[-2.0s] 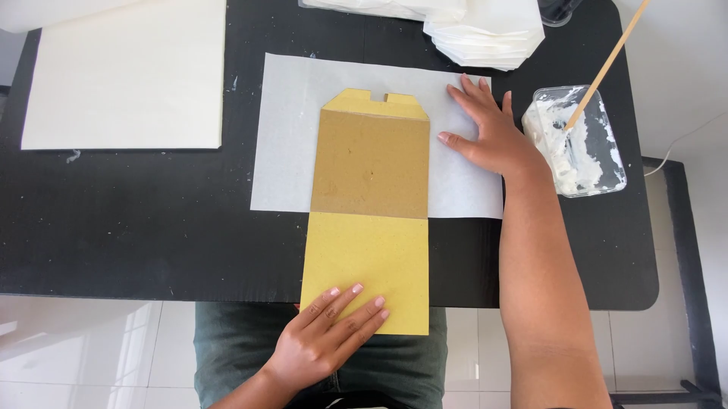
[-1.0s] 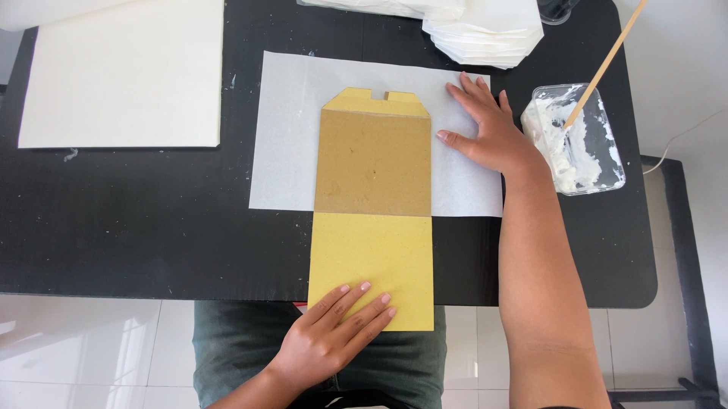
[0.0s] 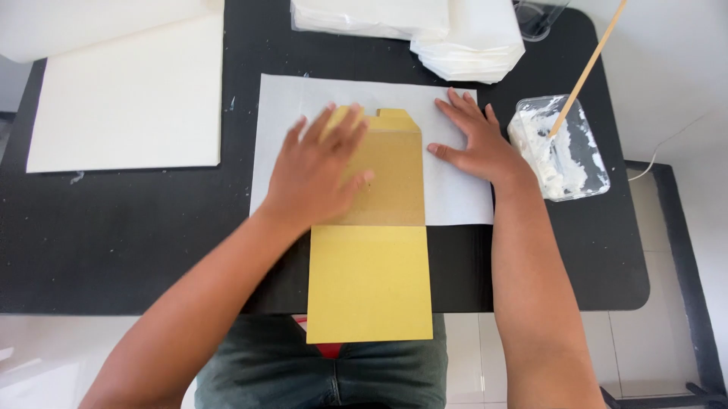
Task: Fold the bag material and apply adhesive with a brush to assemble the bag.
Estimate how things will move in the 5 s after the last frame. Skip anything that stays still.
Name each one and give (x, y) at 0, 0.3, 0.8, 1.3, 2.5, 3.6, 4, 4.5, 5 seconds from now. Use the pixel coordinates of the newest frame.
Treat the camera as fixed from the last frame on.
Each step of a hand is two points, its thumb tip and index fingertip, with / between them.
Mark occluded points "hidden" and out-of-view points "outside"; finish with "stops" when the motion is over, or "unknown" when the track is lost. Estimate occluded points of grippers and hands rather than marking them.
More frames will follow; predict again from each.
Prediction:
left hand: (371, 172)/(366, 123) (346, 118)/(348, 114) (348, 124)/(349, 123) (350, 124)/(349, 116) (381, 169)/(384, 121) (380, 169)/(385, 121) (386, 169)/(385, 127) (379, 171)/(378, 125) (352, 134)/(369, 97)
right hand: (428, 147)/(435, 100) (428, 149)/(433, 101) (438, 143)/(434, 102) (438, 142)/(434, 101) (437, 141)/(435, 100) (438, 140)/(435, 101) (435, 142)/(457, 103) (401, 132)/(409, 76) (368, 136)/(372, 96)

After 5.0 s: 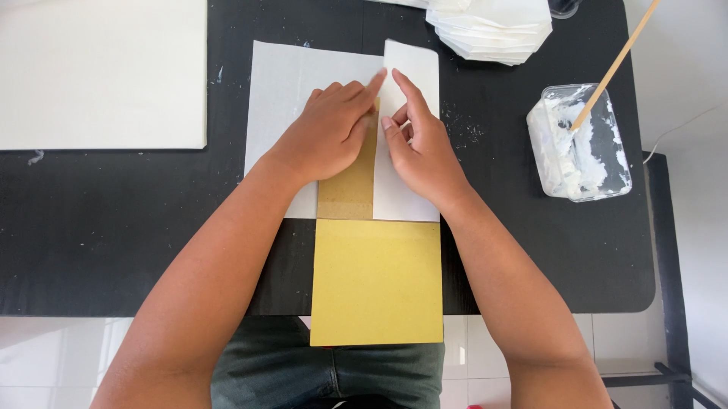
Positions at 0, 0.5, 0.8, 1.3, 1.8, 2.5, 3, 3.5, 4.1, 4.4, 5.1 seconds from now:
left hand: (365, 116)/(386, 73) (380, 141)/(396, 99) (378, 143)/(391, 104) (376, 140)/(386, 115) (387, 148)/(388, 110) (442, 142)/(445, 104) (444, 157)/(453, 114) (396, 231)/(413, 216) (402, 229)/(417, 215) (402, 227)/(419, 215) (292, 59)/(283, 20)
right hand: (386, 120)/(392, 72) (417, 117)/(404, 86) (429, 196)/(451, 154) (412, 240)/(432, 207) (414, 237)/(429, 208) (413, 239)/(427, 210) (415, 239)/(426, 211) (430, 221)/(434, 209) (390, 113)/(398, 70) stops

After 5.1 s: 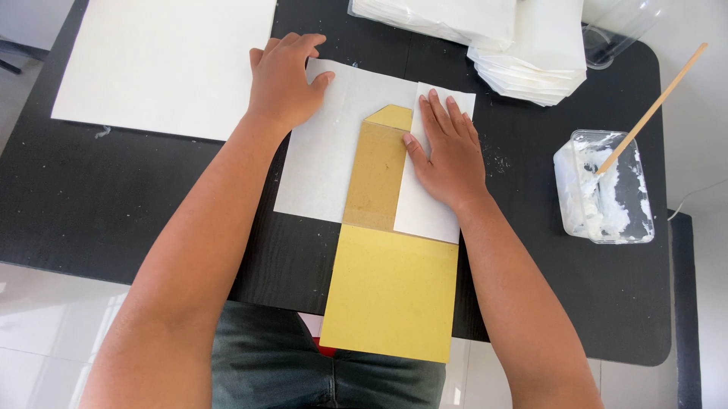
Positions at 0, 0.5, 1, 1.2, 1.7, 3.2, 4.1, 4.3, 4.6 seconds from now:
left hand: (326, 75)/(324, 41) (326, 93)/(308, 85) (393, 112)/(393, 124) (407, 132)/(404, 144) (406, 134)/(407, 146) (418, 122)/(405, 137) (411, 146)/(410, 102) (414, 143)/(411, 98) (412, 139)/(407, 93)
right hand: (409, 135)/(423, 98) (408, 135)/(422, 96) (406, 133)/(424, 100) (409, 135)/(422, 99) (410, 135)/(424, 103) (426, 127)/(422, 96) (419, 126)/(439, 87) (423, 128)/(436, 90) (417, 131)/(429, 94)

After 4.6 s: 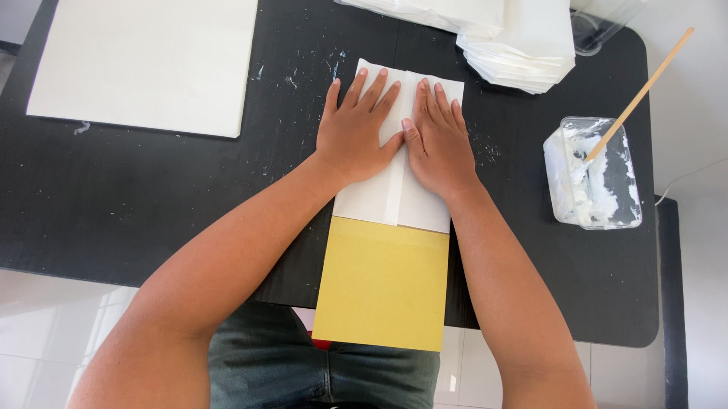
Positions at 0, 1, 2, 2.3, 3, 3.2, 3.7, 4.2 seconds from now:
yellow and brown cardboard template: (390, 226) (390, 226) (390, 226) (390, 226) (390, 226) (390, 226) (393, 223) (440, 245)
white sheet of bag paper: (400, 144) (401, 145) (398, 142) (398, 142) (398, 142) (398, 142) (401, 143) (448, 167)
left hand: (404, 131)/(398, 84) (403, 124)/(395, 77) (392, 210)/(374, 152) (381, 245)/(357, 193) (387, 147)/(377, 97) (380, 240)/(375, 180) (350, 314)/(389, 289) (410, 346)/(444, 332)
right hand: (409, 122)/(419, 84) (405, 123)/(412, 84) (402, 117)/(406, 88) (402, 118)/(404, 90) (406, 122)/(405, 89) (408, 121)/(405, 88) (411, 122)/(408, 89) (455, 144)/(454, 114)

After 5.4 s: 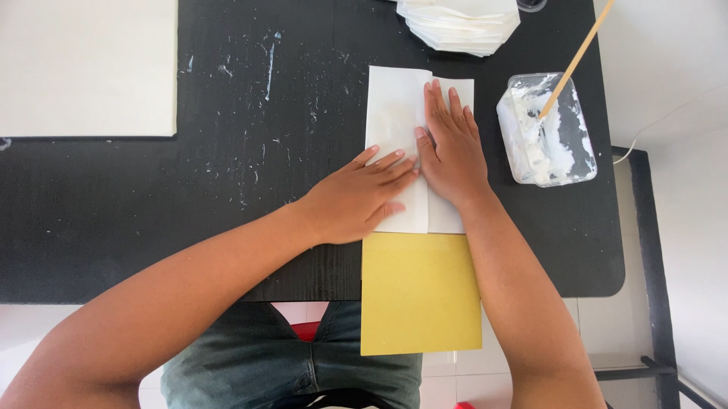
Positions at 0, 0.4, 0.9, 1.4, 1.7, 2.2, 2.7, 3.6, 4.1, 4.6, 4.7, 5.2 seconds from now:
long wooden glue brush: (578, 56) (578, 56) (578, 56) (578, 56) (578, 56) (578, 56) (578, 56) (578, 56) (582, 60) (673, 89) (660, 96) (682, 115)
left hand: (404, 207)/(416, 174) (405, 166)/(388, 99) (411, 166)/(409, 94) (375, 366)/(402, 265) (377, 356)/(408, 295) (434, 331)/(444, 258) (438, 282)/(415, 216) (440, 229)/(425, 181) stops
right hand: (421, 129)/(426, 88) (417, 127)/(428, 88) (422, 130)/(418, 96) (427, 122)/(423, 91) (445, 113)/(440, 89) (443, 113)/(430, 89) (447, 113)/(434, 87) (514, 98)/(500, 95) (586, 40)/(582, 55) (654, 88)/(643, 85) (643, 95)/(629, 94) (673, 113)/(658, 112)

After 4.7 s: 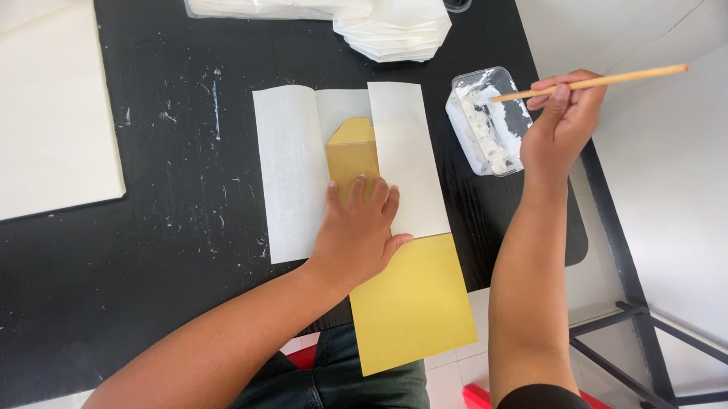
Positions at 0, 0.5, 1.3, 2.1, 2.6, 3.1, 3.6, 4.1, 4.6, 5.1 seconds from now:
long wooden glue brush: (584, 84) (605, 98) (608, 99) (614, 100) (616, 109) (629, 107) (615, 106) (617, 107) (617, 110) (580, 107)
right hand: (569, 84)/(557, 84) (597, 96)/(585, 96) (598, 93)/(589, 95) (607, 92)/(599, 98) (631, 98)/(616, 110) (632, 97)/(619, 106) (622, 94)/(609, 109) (629, 97)/(614, 111) (632, 99)/(620, 106) (615, 93)/(607, 95)

